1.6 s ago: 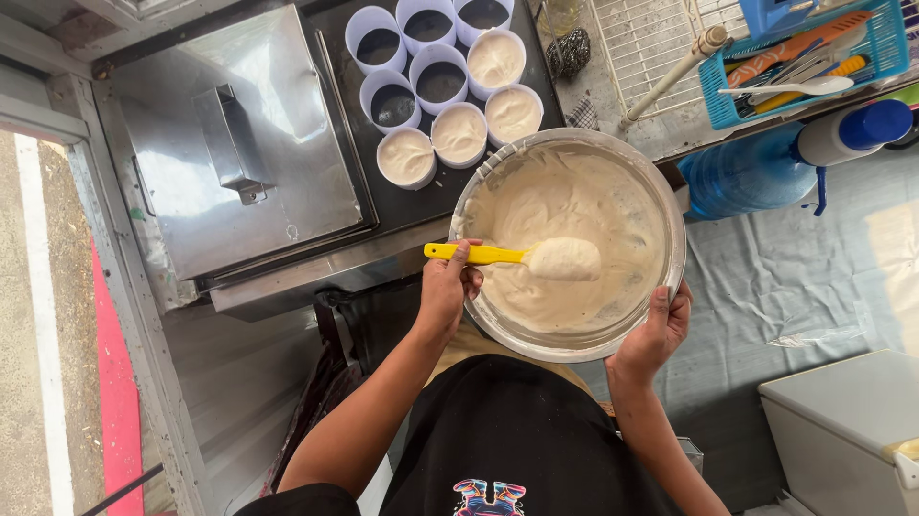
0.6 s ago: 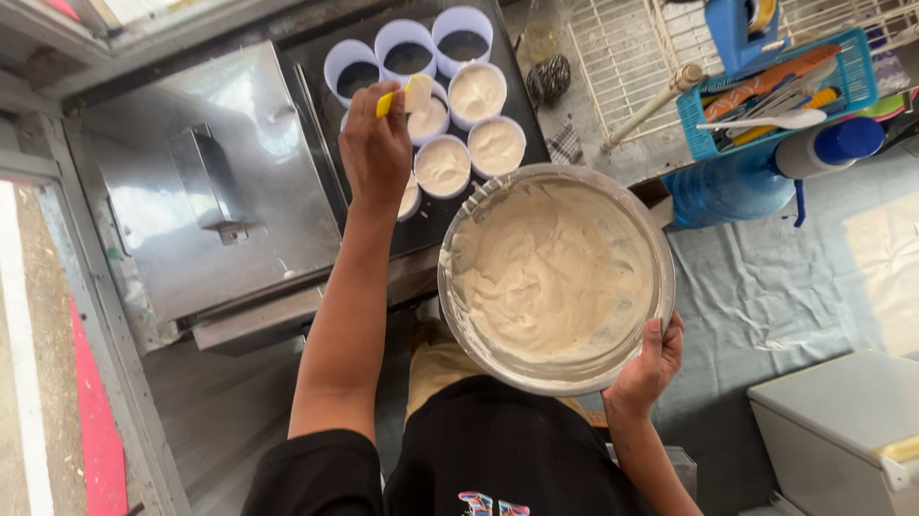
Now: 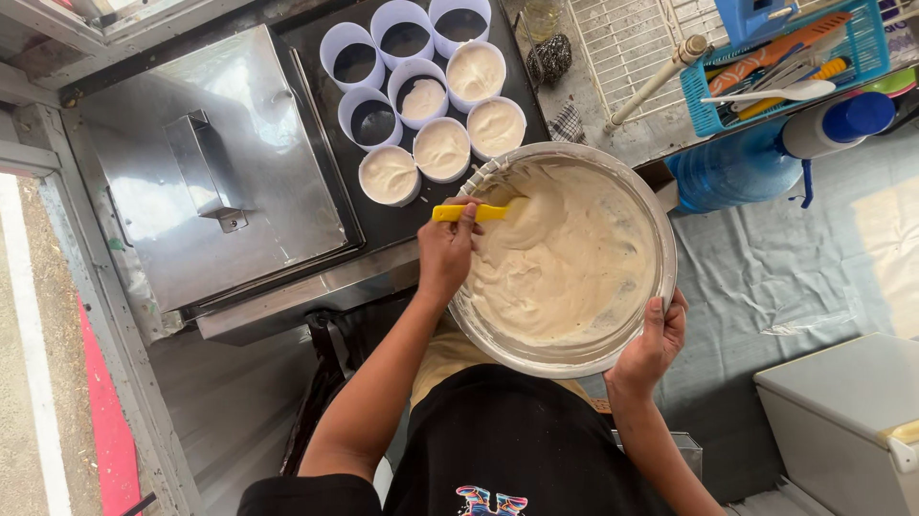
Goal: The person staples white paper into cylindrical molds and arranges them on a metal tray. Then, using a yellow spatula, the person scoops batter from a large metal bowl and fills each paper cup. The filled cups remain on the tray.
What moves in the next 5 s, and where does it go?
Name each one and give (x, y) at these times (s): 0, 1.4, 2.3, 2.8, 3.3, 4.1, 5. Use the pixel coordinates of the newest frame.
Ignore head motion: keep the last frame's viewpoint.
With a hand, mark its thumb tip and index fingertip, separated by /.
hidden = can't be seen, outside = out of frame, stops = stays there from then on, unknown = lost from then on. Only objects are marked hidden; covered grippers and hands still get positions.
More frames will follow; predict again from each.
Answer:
yellow spatula: (485, 212) (410, 81) (509, 257) (489, 206) (388, 57) (461, 238) (369, 83)
left hand: (477, 206)/(481, 203) (397, 70)/(393, 68) (489, 233)/(502, 241) (432, 186)/(453, 190) (377, 49)/(378, 49) (450, 232)/(452, 227) (333, 80)/(348, 79)

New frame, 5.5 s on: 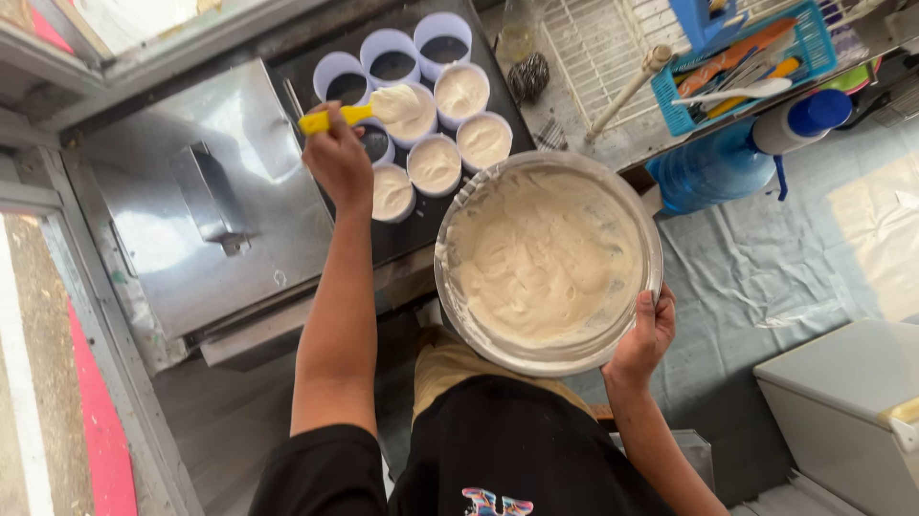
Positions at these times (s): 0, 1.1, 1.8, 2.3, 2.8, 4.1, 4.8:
yellow spatula: (360, 113) (434, 237) (495, 279) (306, 147) (312, 135) (489, 248) (318, 140)
large metal bowl of batter: (549, 264) (609, 220) (574, 207) (609, 195) (599, 199) (565, 149) (600, 153)
left hand: (339, 107)/(344, 110) (405, 251)/(412, 240) (432, 263)/(451, 264) (235, 144)/(259, 145) (310, 134)/(308, 136) (427, 251)/(445, 246) (319, 130)/(315, 130)
right hand: (650, 293)/(640, 295) (691, 315)/(727, 284) (656, 287)/(686, 247) (670, 295)/(723, 267) (641, 322)/(705, 297) (651, 234)/(673, 206) (652, 268)/(704, 236)

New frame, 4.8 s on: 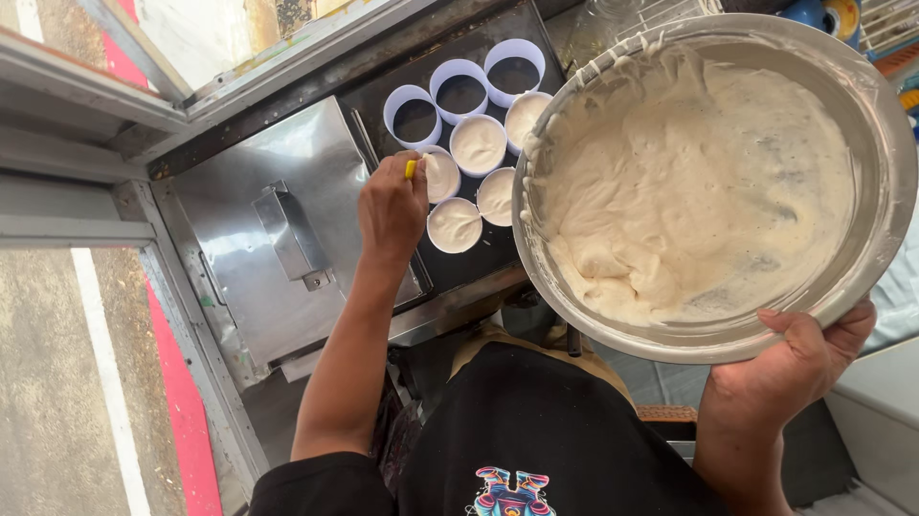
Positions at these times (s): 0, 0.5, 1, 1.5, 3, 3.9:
yellow spatula: (415, 168) (411, 186) (520, 254) (564, 255) (410, 188) (430, 216)
large metal bowl of batter: (712, 188) (702, 213) (687, 189) (701, 184) (716, 178) (713, 184)
left hand: (417, 159)/(412, 158) (400, 173)/(397, 175) (498, 253)/(506, 245) (503, 246)/(520, 244) (394, 201)/(397, 195) (377, 231)/(391, 224)
right hand: (771, 315)/(837, 285) (766, 332)/(829, 294) (770, 298)/(810, 282) (788, 289)/(841, 240) (798, 288)/(860, 250) (795, 293)/(858, 249)

